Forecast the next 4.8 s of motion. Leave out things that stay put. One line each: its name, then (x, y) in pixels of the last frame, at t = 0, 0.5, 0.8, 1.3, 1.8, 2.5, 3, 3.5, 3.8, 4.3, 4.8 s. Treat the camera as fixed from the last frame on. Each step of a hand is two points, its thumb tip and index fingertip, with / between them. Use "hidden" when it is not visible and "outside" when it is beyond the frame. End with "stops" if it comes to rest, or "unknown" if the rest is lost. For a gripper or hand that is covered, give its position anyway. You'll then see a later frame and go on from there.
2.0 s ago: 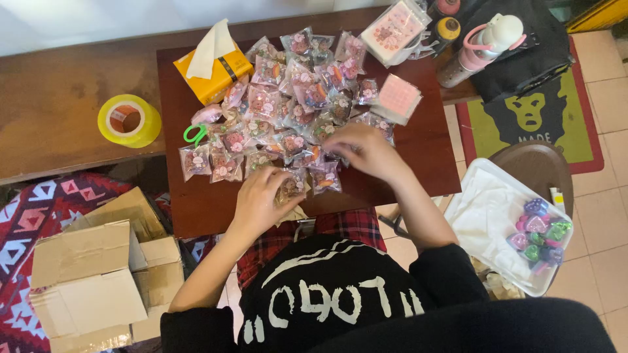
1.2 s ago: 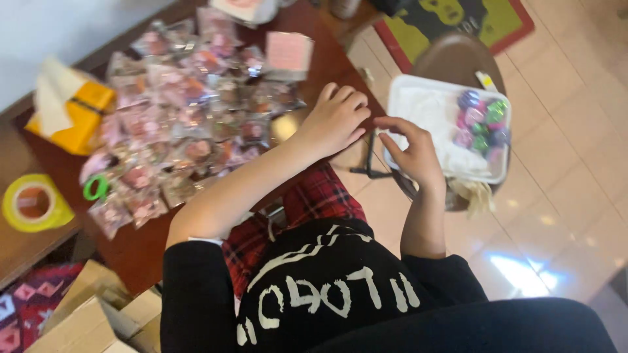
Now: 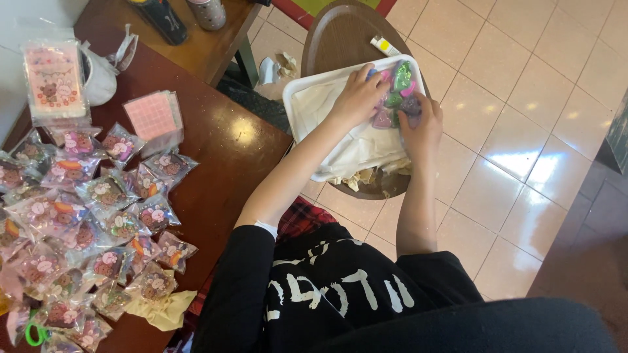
blue dotted heart: (372, 75) (372, 75) (372, 75) (372, 75) (372, 75) (346, 103) (329, 122) (135, 236) (87, 281) (61, 289) (52, 292)
gray-purple glitter heart: (412, 106) (417, 114) (412, 114) (284, 147) (246, 184) stops
pale pink shiny heart: hidden (380, 101) (377, 102) (255, 143) (239, 159) (218, 180) (218, 180) (218, 180) (218, 180) (218, 180) hidden
bright pink heart: hidden hidden hidden (366, 116) (366, 116) (377, 111) (378, 106) (227, 166) (187, 204) (181, 229) (181, 229)
crumpled beige tissue: (165, 309) (165, 309) (165, 309) (165, 309) (165, 309) (165, 309) (165, 309) (165, 309) (165, 309) (179, 323) (146, 271)
left hand: (374, 110)/(386, 85) (373, 117)/(385, 92) (375, 119)/(383, 93) (255, 149)/(250, 131) (239, 195)/(221, 155) (357, 118)/(363, 105) (330, 132)/(327, 105) (173, 227)/(148, 203) (137, 254)/(102, 244) (113, 258)/(73, 251) (109, 257)/(61, 256)
right hand: (400, 114)/(415, 93) (406, 118)/(423, 99) (398, 118)/(416, 100) (278, 165)/(271, 138) (265, 178)/(249, 146) (379, 121)/(387, 101) (379, 116)/(384, 97) (250, 163)/(235, 146) (218, 185)/(187, 171) (193, 309)/(182, 313) (118, 255)/(107, 252)

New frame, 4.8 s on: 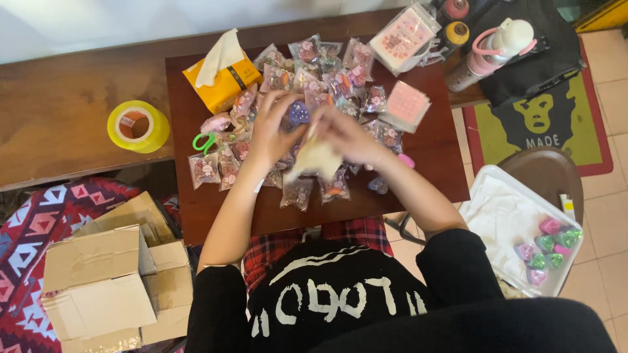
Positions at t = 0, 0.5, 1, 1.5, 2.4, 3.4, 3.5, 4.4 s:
blue dotted heart: (298, 113) (316, 131) (315, 133) (317, 125) (326, 123) (315, 122) (314, 122) (319, 125)
crumpled beige tissue: (316, 159) (334, 92) (341, 120) (342, 115) (347, 109) (351, 94) (355, 100) (339, 144)
left hand: (308, 128)/(300, 99) (327, 149)/(318, 114) (328, 152)/(320, 113) (324, 143)/(309, 106) (323, 137)/(311, 132) (323, 137)/(310, 111) stops
right hand: (318, 132)/(315, 125) (343, 104)/(328, 93) (330, 129)/(317, 121) (331, 123)/(319, 111) (338, 119)/(330, 110) (348, 111)/(346, 100) (346, 118)/(342, 107) (333, 132)/(316, 117)

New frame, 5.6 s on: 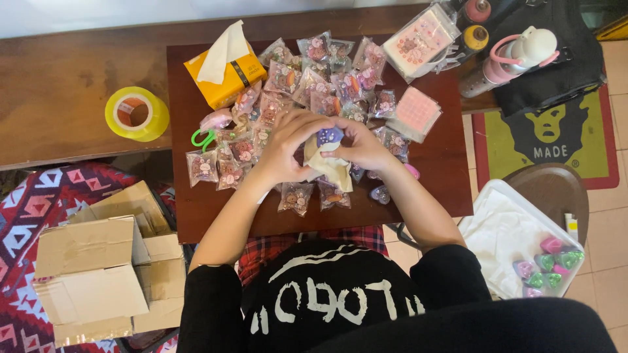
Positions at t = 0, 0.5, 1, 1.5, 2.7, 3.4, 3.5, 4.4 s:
crumpled beige tissue: (331, 165) (332, 159) (338, 161) (339, 153) (347, 129) stops
left hand: (329, 163)/(329, 125) (331, 152)/(328, 126) (334, 148)/(328, 127) (333, 151)/(327, 119) (339, 150)/(316, 121) (330, 143)/(316, 120) (329, 142)/(316, 120) (329, 140)/(324, 112)
right hand: (325, 155)/(318, 129) (329, 146)/(319, 126) (329, 144)/(318, 126) (336, 133)/(324, 116) (342, 132)/(335, 100) (338, 134)/(329, 117) (336, 133)/(329, 119) (340, 126)/(329, 117)

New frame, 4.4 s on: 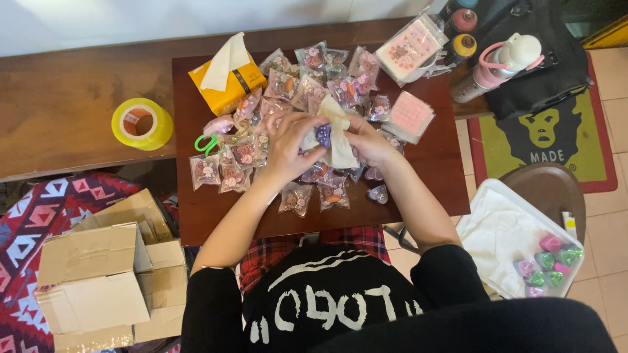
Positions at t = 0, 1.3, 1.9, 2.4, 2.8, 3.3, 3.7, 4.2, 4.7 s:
blue dotted heart: (324, 135) (373, 189) hidden hidden hidden (338, 200) stops
gray-purple glitter heart: (378, 194) (378, 194) (357, 179) (339, 166) (330, 172) (315, 178) (316, 171) (313, 176) (310, 181)
crumpled beige tissue: (339, 134) (454, 169) (414, 158) (348, 176) (339, 184) (323, 186) (324, 184) (323, 191) (322, 195)
left hand: (325, 145)/(319, 118) (359, 196)/(370, 171) (382, 203)/(390, 175) (343, 185)/(323, 149) (331, 192)/(324, 161) (313, 191)/(308, 159) (320, 183)/(308, 158) (322, 191)/(308, 162) (316, 196)/(303, 168)
right hand: (336, 132)/(326, 123) (477, 168)/(473, 154) (429, 157)/(427, 142) (354, 174)/(344, 155) (340, 180)/(335, 161) (331, 174)/(322, 159) (330, 170)/(332, 161) (326, 171)/(321, 163) (316, 193)/(315, 167)

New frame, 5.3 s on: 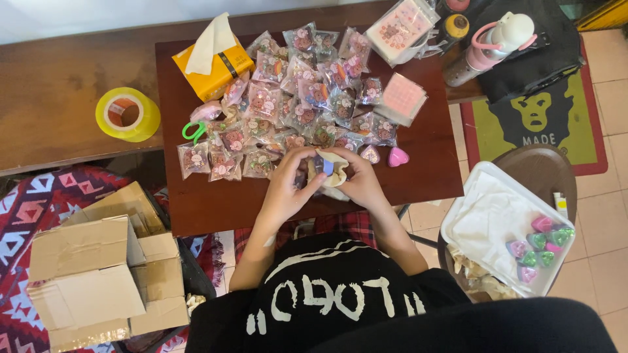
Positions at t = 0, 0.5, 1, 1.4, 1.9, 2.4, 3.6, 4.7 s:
gray-purple glitter heart: (323, 166) (336, 165) (343, 157) (392, 193) (392, 180) stops
pale pink shiny heart: (370, 154) (370, 154) (370, 154) (370, 154) (372, 157) hidden (334, 152) (339, 163)
crumpled beige tissue: (334, 175) (342, 175) (365, 166) (452, 154) (447, 161) (425, 159) (345, 173) (337, 182)
left hand: (325, 176)/(315, 154) (340, 177)/(326, 155) (346, 169)/(336, 149) (386, 205)/(392, 186) (395, 192)/(387, 172) (379, 172)/(384, 163) (335, 164)/(329, 141) (336, 172)/(333, 154)
right hand: (324, 180)/(324, 152) (332, 171)/(334, 147) (362, 162)/(363, 143) (454, 144)/(470, 132) (448, 152)/(459, 138) (424, 153)/(433, 138) (354, 162)/(344, 147) (339, 177)/(337, 146)

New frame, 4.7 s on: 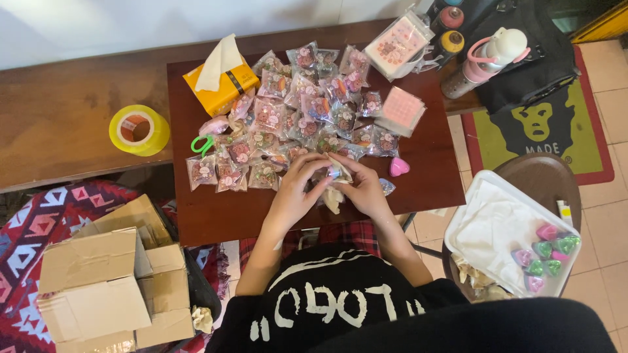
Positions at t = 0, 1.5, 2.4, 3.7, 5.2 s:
pale pink shiny heart: (335, 172) (376, 163) hidden hidden (368, 160)
bright pink heart: (398, 167) (398, 167) (375, 158) (366, 169) (303, 193)
crumpled beige tissue: (333, 190) (423, 185) (393, 184) (370, 182) (301, 177)
left hand: (330, 179)/(327, 162) (372, 168)/(379, 143) (374, 175)/(377, 141) (359, 173)/(367, 151) (309, 202)/(304, 172)
right hand: (334, 185)/(332, 155) (405, 175)/(412, 150) (380, 173)/(382, 142) (383, 162)/(374, 155) (301, 162)/(297, 161)

